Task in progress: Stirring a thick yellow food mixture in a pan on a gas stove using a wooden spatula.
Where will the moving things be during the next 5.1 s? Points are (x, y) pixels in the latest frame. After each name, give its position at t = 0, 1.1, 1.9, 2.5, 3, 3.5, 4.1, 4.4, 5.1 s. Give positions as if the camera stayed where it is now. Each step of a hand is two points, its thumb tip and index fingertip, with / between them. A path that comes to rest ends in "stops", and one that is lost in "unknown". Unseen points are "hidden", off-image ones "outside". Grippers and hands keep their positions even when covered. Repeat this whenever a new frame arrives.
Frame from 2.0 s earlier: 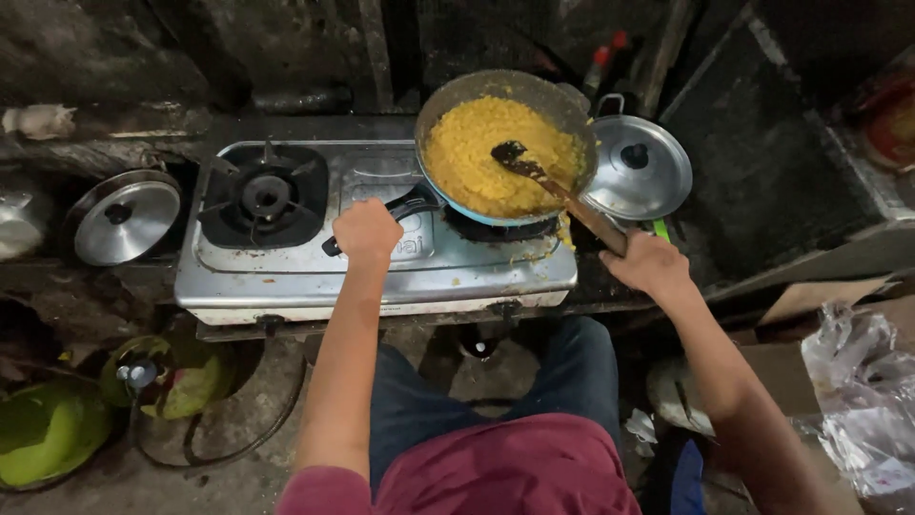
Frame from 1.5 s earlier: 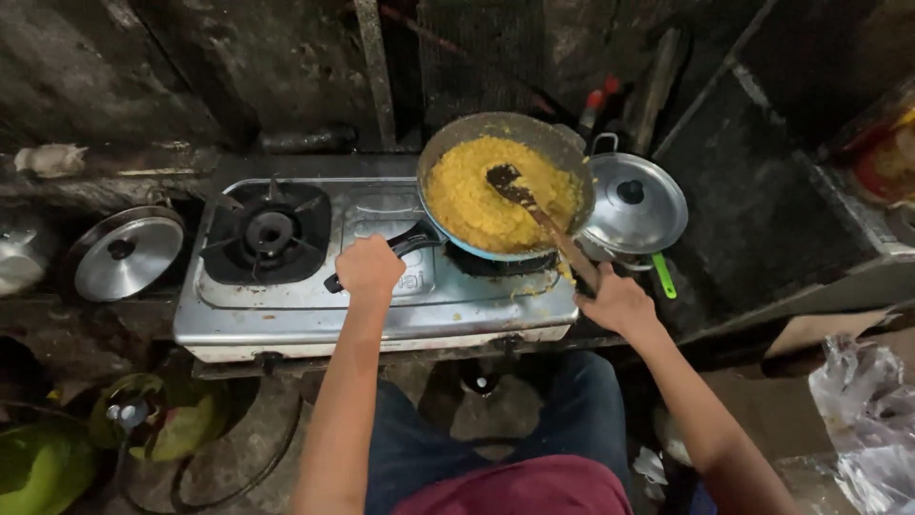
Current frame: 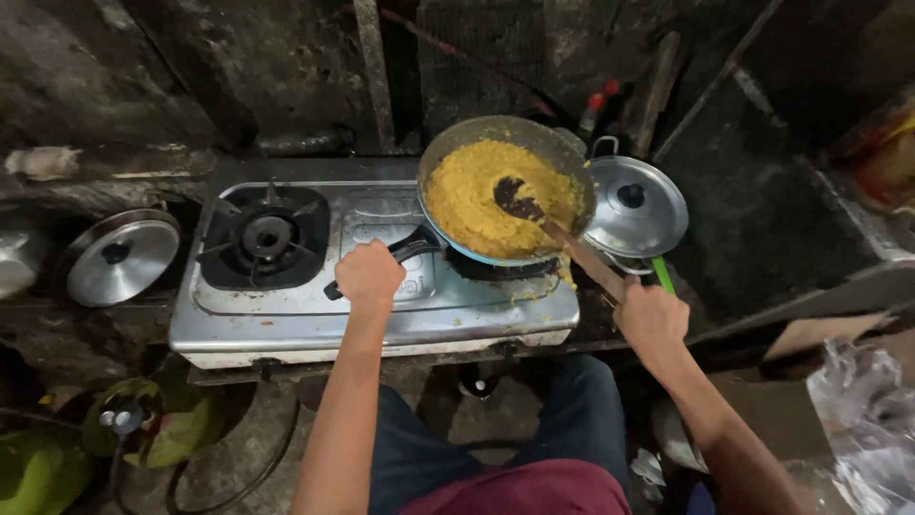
wooden spatula: (559, 236) (575, 250) (549, 227) (649, 211) (547, 246) (534, 238) (625, 202) (590, 230) (546, 218)
right hand: (626, 297)/(634, 298) (642, 262)/(659, 256) (579, 293)/(586, 319) (751, 233)/(759, 231) (595, 280)/(621, 282) (570, 275)/(582, 295) (724, 222)/(739, 228) (654, 260)/(673, 275) (579, 287)/(580, 308)

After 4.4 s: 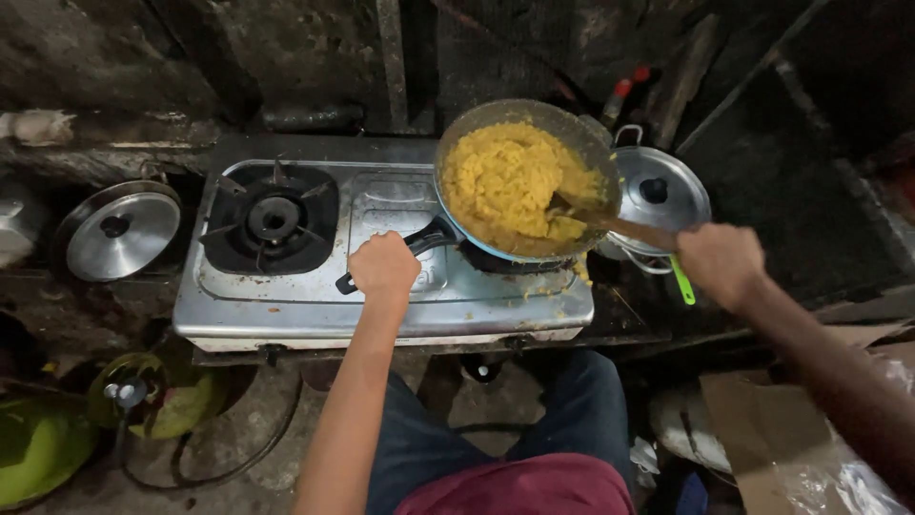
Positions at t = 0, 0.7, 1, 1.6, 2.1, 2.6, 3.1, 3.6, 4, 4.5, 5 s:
wooden spatula: (615, 225) (570, 210) (621, 201) (592, 219) (578, 224) (584, 201) (614, 212) (570, 220) (597, 198) (602, 203) (583, 222)
right hand: (681, 260)/(700, 277) (601, 285)/(600, 307) (676, 265)/(701, 285) (654, 252)/(661, 258) (593, 266)/(623, 276) (610, 284)/(619, 299) (678, 244)/(683, 254) (590, 275)/(610, 278) (629, 280)/(637, 284) (659, 236)/(663, 246) (612, 271)/(626, 274)

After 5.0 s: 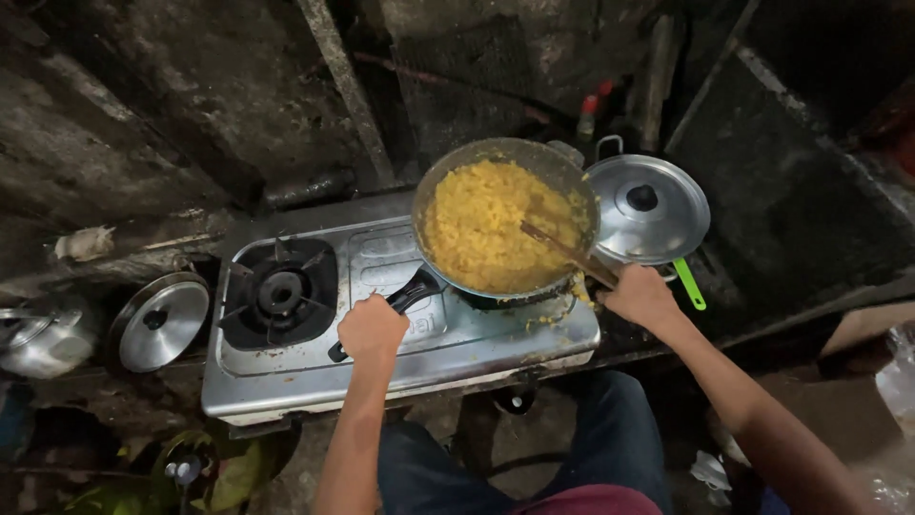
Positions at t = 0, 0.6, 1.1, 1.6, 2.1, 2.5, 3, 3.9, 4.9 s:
wooden spatula: (563, 250) (610, 227) (567, 220) (604, 218) (615, 231) (578, 175) (633, 193) (530, 284) (611, 223)
right hand: (601, 295)/(618, 295) (667, 284)/(702, 283) (627, 229)/(630, 228) (680, 226)/(691, 246) (713, 231)/(707, 214) (644, 180)/(657, 187) (749, 165)/(766, 176) (552, 323)/(573, 323) (717, 234)/(723, 243)

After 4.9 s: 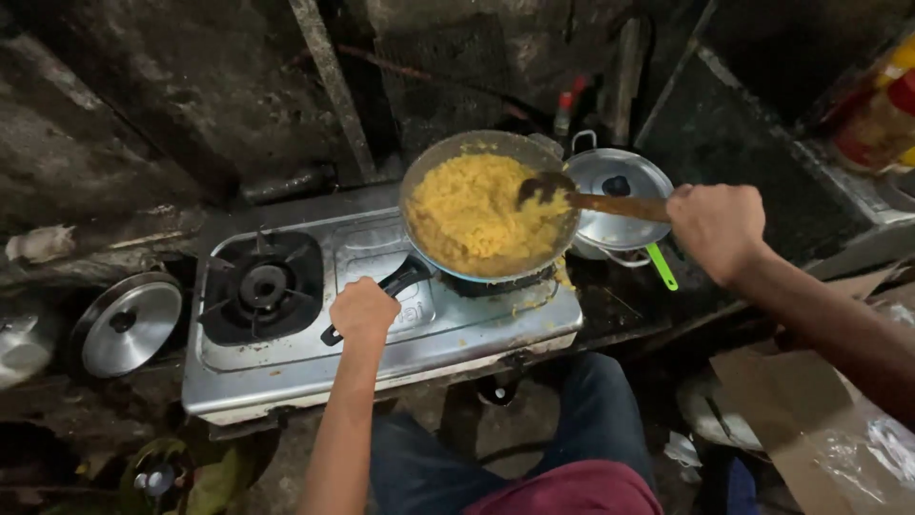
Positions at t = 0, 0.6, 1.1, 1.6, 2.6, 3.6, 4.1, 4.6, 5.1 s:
wooden spatula: (596, 203) (553, 244) (527, 267) (560, 214) (528, 264) (522, 236) (533, 234) (548, 234) (608, 186)
right hand: (693, 210)/(698, 218) (611, 275)/(612, 268) (559, 311)/(566, 309) (620, 274)/(634, 282) (584, 295)/(589, 304) (551, 310)/(571, 329) (573, 313)/(576, 334) (599, 314)/(604, 316) (702, 180)/(716, 184)

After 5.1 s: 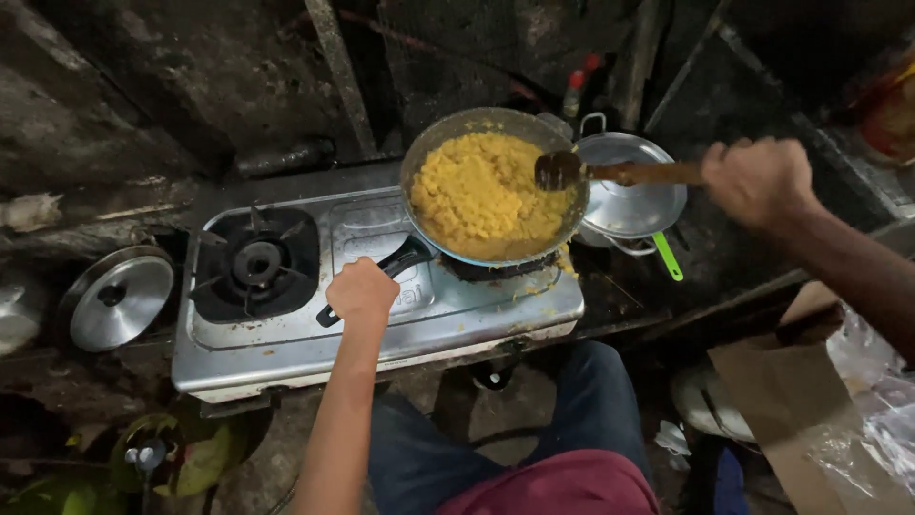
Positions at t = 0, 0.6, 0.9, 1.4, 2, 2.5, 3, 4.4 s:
wooden spatula: (622, 173) (616, 132) (622, 152) (609, 142) (616, 197) (550, 255) (515, 259) (576, 238)
right hand: (722, 169)/(736, 174) (727, 123)/(722, 115) (725, 127)/(725, 138) (717, 129)/(718, 141) (697, 182)/(692, 189) (607, 289)/(612, 275) (542, 308)/(553, 318) (633, 278)/(640, 280)

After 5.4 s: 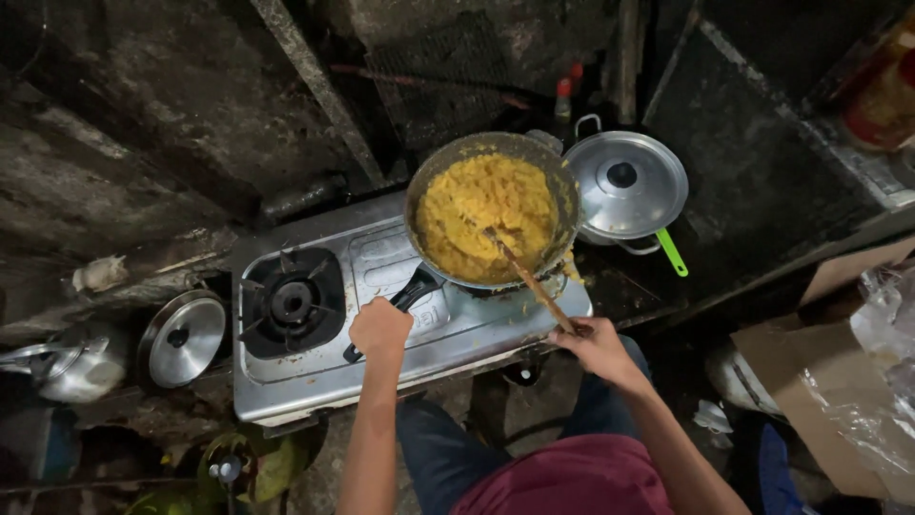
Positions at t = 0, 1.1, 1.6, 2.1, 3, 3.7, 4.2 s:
wooden spatula: (526, 276) (572, 261) (531, 269) (522, 262) (601, 217) (563, 230) (599, 224)
right hand: (552, 334)/(555, 338) (647, 294)/(652, 300) (572, 323)/(575, 305) (557, 327)/(558, 338) (664, 267)/(694, 267) (617, 275)/(620, 258) (667, 258)/(672, 268)

